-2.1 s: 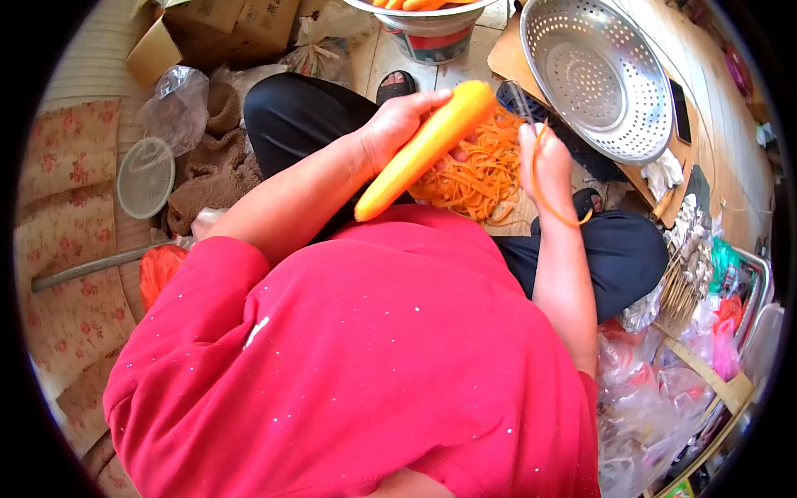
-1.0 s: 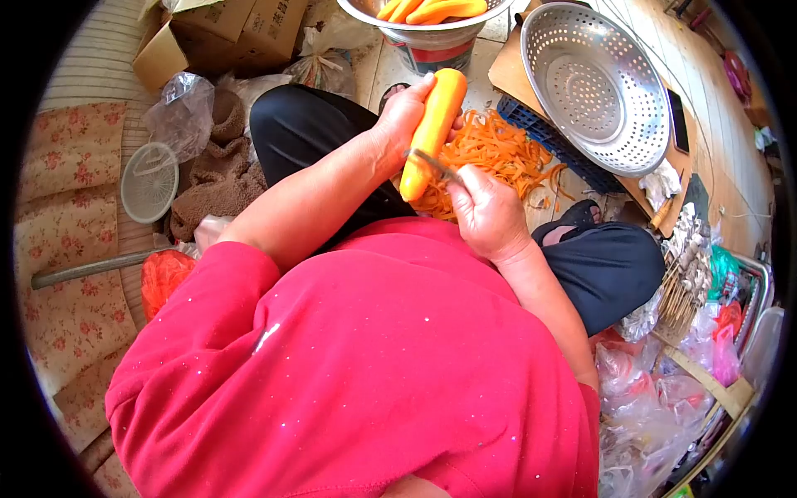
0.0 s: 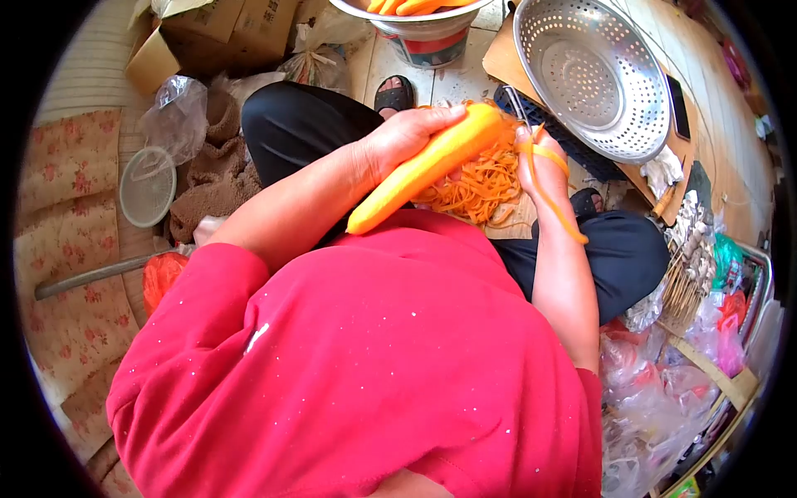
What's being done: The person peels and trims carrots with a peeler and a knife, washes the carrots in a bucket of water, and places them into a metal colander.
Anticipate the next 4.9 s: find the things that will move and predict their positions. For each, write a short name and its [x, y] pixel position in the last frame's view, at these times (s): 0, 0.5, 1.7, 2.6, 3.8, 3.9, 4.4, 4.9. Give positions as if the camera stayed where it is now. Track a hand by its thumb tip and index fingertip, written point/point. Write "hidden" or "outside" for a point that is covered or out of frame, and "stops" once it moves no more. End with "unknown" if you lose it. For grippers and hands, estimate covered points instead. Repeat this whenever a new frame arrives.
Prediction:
metal vegetable peeler: [519, 112] [448, 139] [452, 135] [437, 159] [480, 114] [468, 116] [470, 129] [484, 124]
peeled carrot: [427, 167] [430, 136] [432, 124] [432, 123] [405, 151] [409, 155] [407, 160] [396, 165]
left hand: [461, 104]/[478, 138] [436, 70]/[460, 97] [428, 57]/[457, 82] [429, 56]/[456, 80] [434, 121]/[458, 121] [439, 124]/[459, 130] [435, 124]/[454, 137] [427, 134]/[438, 151]
right hand: [516, 128]/[520, 139] [460, 165]/[470, 171] [467, 161]/[468, 158] [458, 178]/[459, 167] [487, 141]/[488, 144] [484, 143]/[485, 145] [476, 145]/[485, 150] [488, 142]/[494, 151]

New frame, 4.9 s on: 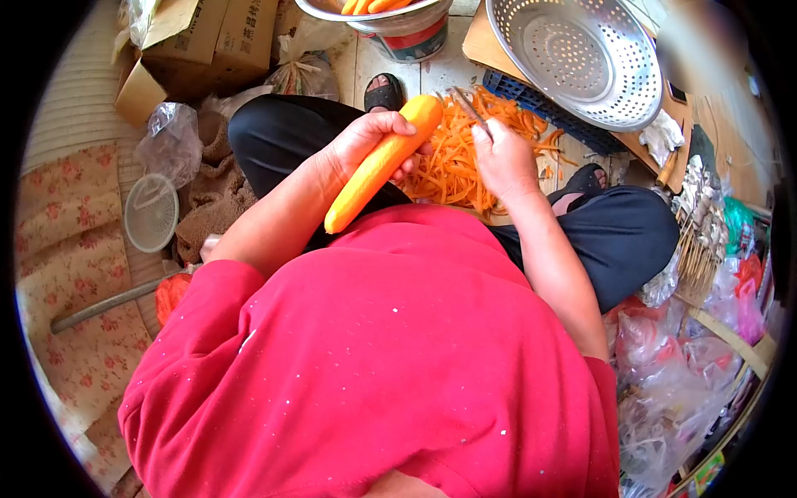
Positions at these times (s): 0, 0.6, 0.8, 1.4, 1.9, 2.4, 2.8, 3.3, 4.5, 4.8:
metal vegetable peeler: [470, 110] [488, 116] [461, 131] [647, 161] hidden hidden hidden hidden hidden hidden
small knife with wooden handle: [669, 168] [669, 168] [669, 168] [669, 168] [672, 163] [675, 173] hidden hidden [495, 50] [489, 72]
peeled carrot: [384, 162] [368, 87] [363, 3] outside outside outside outside outside [435, 61] [420, 92]
left hand: [409, 127]/[425, 143] [386, 48]/[410, 49] outside outside outside outside outside outside [483, 42]/[484, 31] [465, 76]/[466, 69]
right hand: [475, 127]/[483, 136] [485, 136]/[491, 144] [474, 149]/[478, 151] [649, 169]/[652, 179] [673, 148]/[680, 147] [673, 159]/[673, 159] unknown

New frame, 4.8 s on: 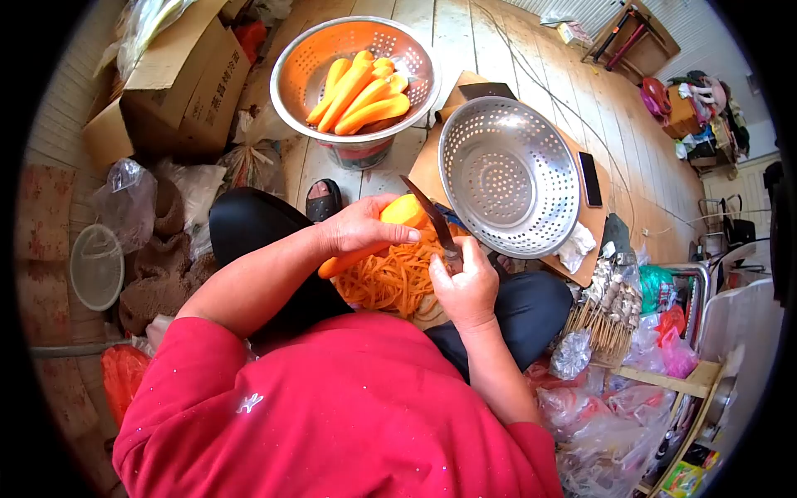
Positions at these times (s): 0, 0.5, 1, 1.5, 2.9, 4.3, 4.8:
small knife with wooden handle: [432, 217] [414, 238] [423, 255] [422, 289] [409, 271] [414, 251] [407, 277]
peeled carrot: [375, 234] [374, 247] [379, 266] [357, 228] [317, 77] stops
peeled carrot: hidden hidden hidden hidden [343, 67] [380, 242] [299, 147]
left hand: [418, 237]/[417, 221] [419, 253]/[412, 244] [421, 277]/[413, 269] [393, 232]/[399, 210] [353, 83]/[346, 71] [411, 258]/[405, 250] [331, 126]/[328, 108]
right hand: [440, 257]/[452, 245] [430, 272]/[441, 260] [434, 280]/[444, 270] [419, 299]/[426, 290] [402, 284]/[410, 271] [419, 273]/[425, 263] [409, 297]/[412, 287]

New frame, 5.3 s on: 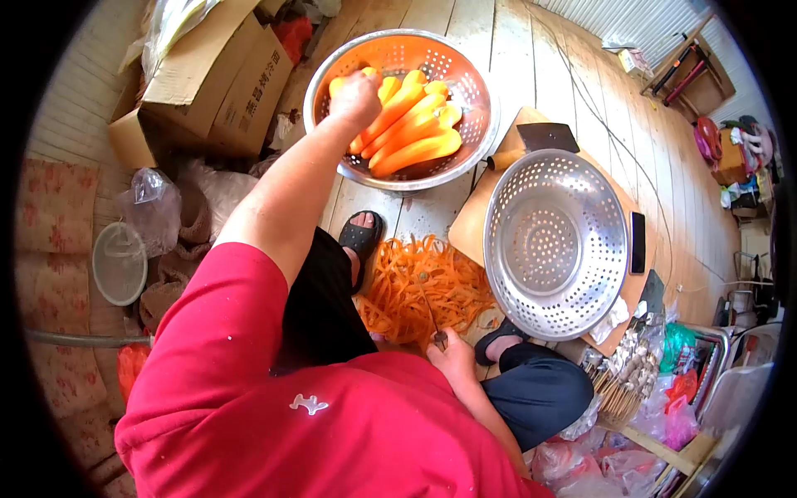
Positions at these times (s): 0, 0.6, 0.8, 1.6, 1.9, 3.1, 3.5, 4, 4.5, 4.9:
small knife with wooden handle: [435, 326] [436, 314] [454, 319] [458, 332] [454, 338] [438, 329] [444, 327] [437, 329] [473, 314] [459, 332]
peeled carrot: [340, 92] [361, 138] stops
peeled carrot: hidden [407, 101] [426, 95] [430, 327] [399, 353] [345, 80] [348, 92] stops
peeled carrot: hidden hidden hidden hidden hidden hidden hidden [394, 103] [413, 201] [408, 319]
left hand: [373, 95]/[376, 84] [425, 107]/[404, 93] [459, 102]/[447, 72] [457, 356]/[449, 332] [439, 371]/[438, 352] [384, 93]/[388, 77] [390, 99]/[391, 79] [406, 104]/[408, 72] [430, 197]/[455, 167] [457, 353]/[453, 329]
right hand: [431, 344]/[438, 336] [428, 335]/[435, 327] [442, 326]/[449, 319] [454, 358]/[463, 349] [444, 352]/[452, 342] [430, 340]/[438, 328] [434, 335]/[442, 325] [428, 340]/[435, 328] [454, 338]/[460, 333] [460, 364]/[468, 355]

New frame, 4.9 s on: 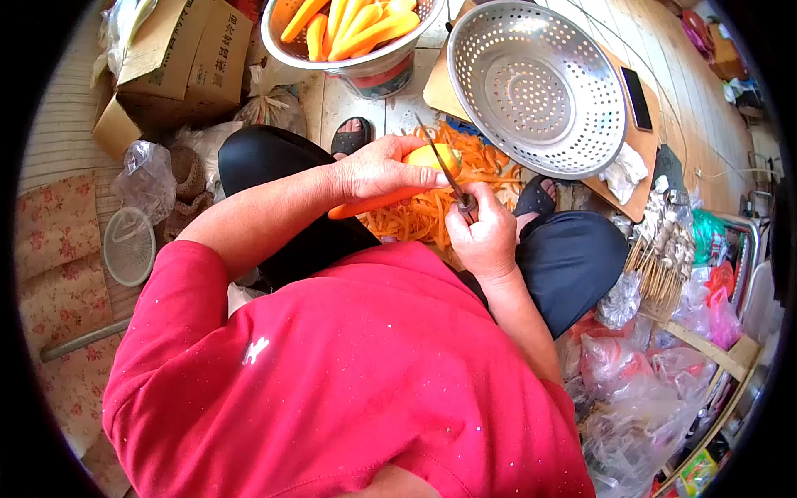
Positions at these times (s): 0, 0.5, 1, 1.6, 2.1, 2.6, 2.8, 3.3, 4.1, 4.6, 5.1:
small knife with wooden handle: [446, 168] [444, 177] [442, 201] [440, 208] [444, 203] [461, 161] [464, 161] [454, 184] [444, 214] [442, 209] [444, 202]
peeled carrot: [396, 182] [389, 190] [346, 93] [320, 5] [318, 15] [318, 15] [318, 15] [318, 15] [318, 15] hidden hidden
peeled carrot: hidden hidden hidden hidden outside [383, 44] [397, 146] [404, 181] [332, 58] outside [299, 7]
left hand: [443, 181]/[440, 169] [438, 193]/[438, 180] [369, 76]/[385, 62] [315, 3]/outside outside [398, 6]/outside [451, 144]/[447, 137] [454, 197]/[443, 185] [354, 25]/[350, 19] outside [359, 10]/[346, 3]
right hand: [458, 207]/[464, 194] [450, 213]/[458, 199] [445, 228]/[451, 218] [435, 220]/[441, 206] [433, 212]/[442, 198] [453, 184]/[458, 174] [464, 194]/[470, 182] [459, 219]/[466, 205] [441, 229]/[447, 215] [437, 222]/[442, 208] [437, 215]/[443, 203]

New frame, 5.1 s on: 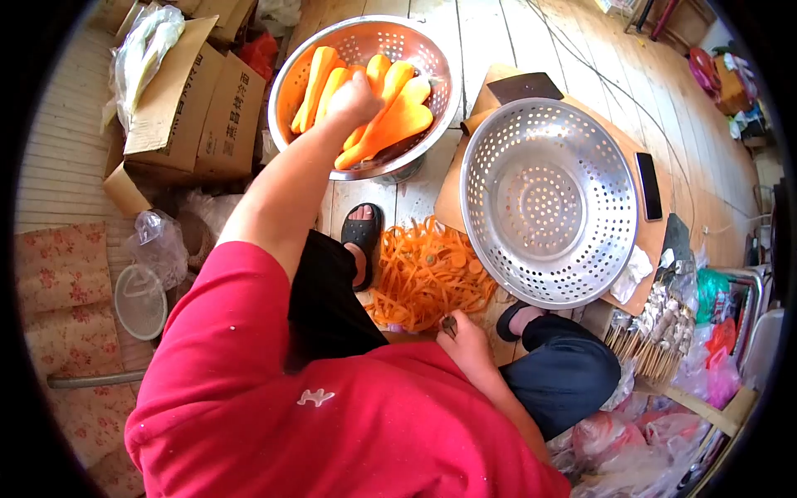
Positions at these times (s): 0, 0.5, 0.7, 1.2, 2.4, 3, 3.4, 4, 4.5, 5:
small knife with wooden handle: [447, 321] [462, 306] [453, 310] [449, 307] [440, 321] [451, 302] [448, 303] [449, 301] [452, 307] [458, 308]
peeled carrot: [369, 93] [411, 295] [408, 319] [407, 321] [333, 71] [345, 55] [345, 55] hidden hidden hidden
peeled carrot: hidden hidden hidden hidden hidden [372, 90] [378, 78] [338, 59] [400, 307] [408, 322]
left hand: [370, 102]/[357, 90] [455, 305]/[449, 288] [450, 333]/[447, 313] [441, 337]/[439, 319] [370, 74]/[368, 51] [378, 78]/[379, 74] [386, 78]/[384, 70] [332, 19]/[333, 3] [444, 322]/[446, 297] [453, 344]/[449, 320]
right hand: [440, 335]/[446, 321] [460, 334]/[466, 322] [456, 343]/[463, 331] [451, 338]/[460, 324] [434, 333]/[441, 318] [446, 321]/[450, 312] [442, 320]/[447, 310] [438, 324]/[441, 314] [460, 343]/[466, 331] [460, 340]/[471, 329]

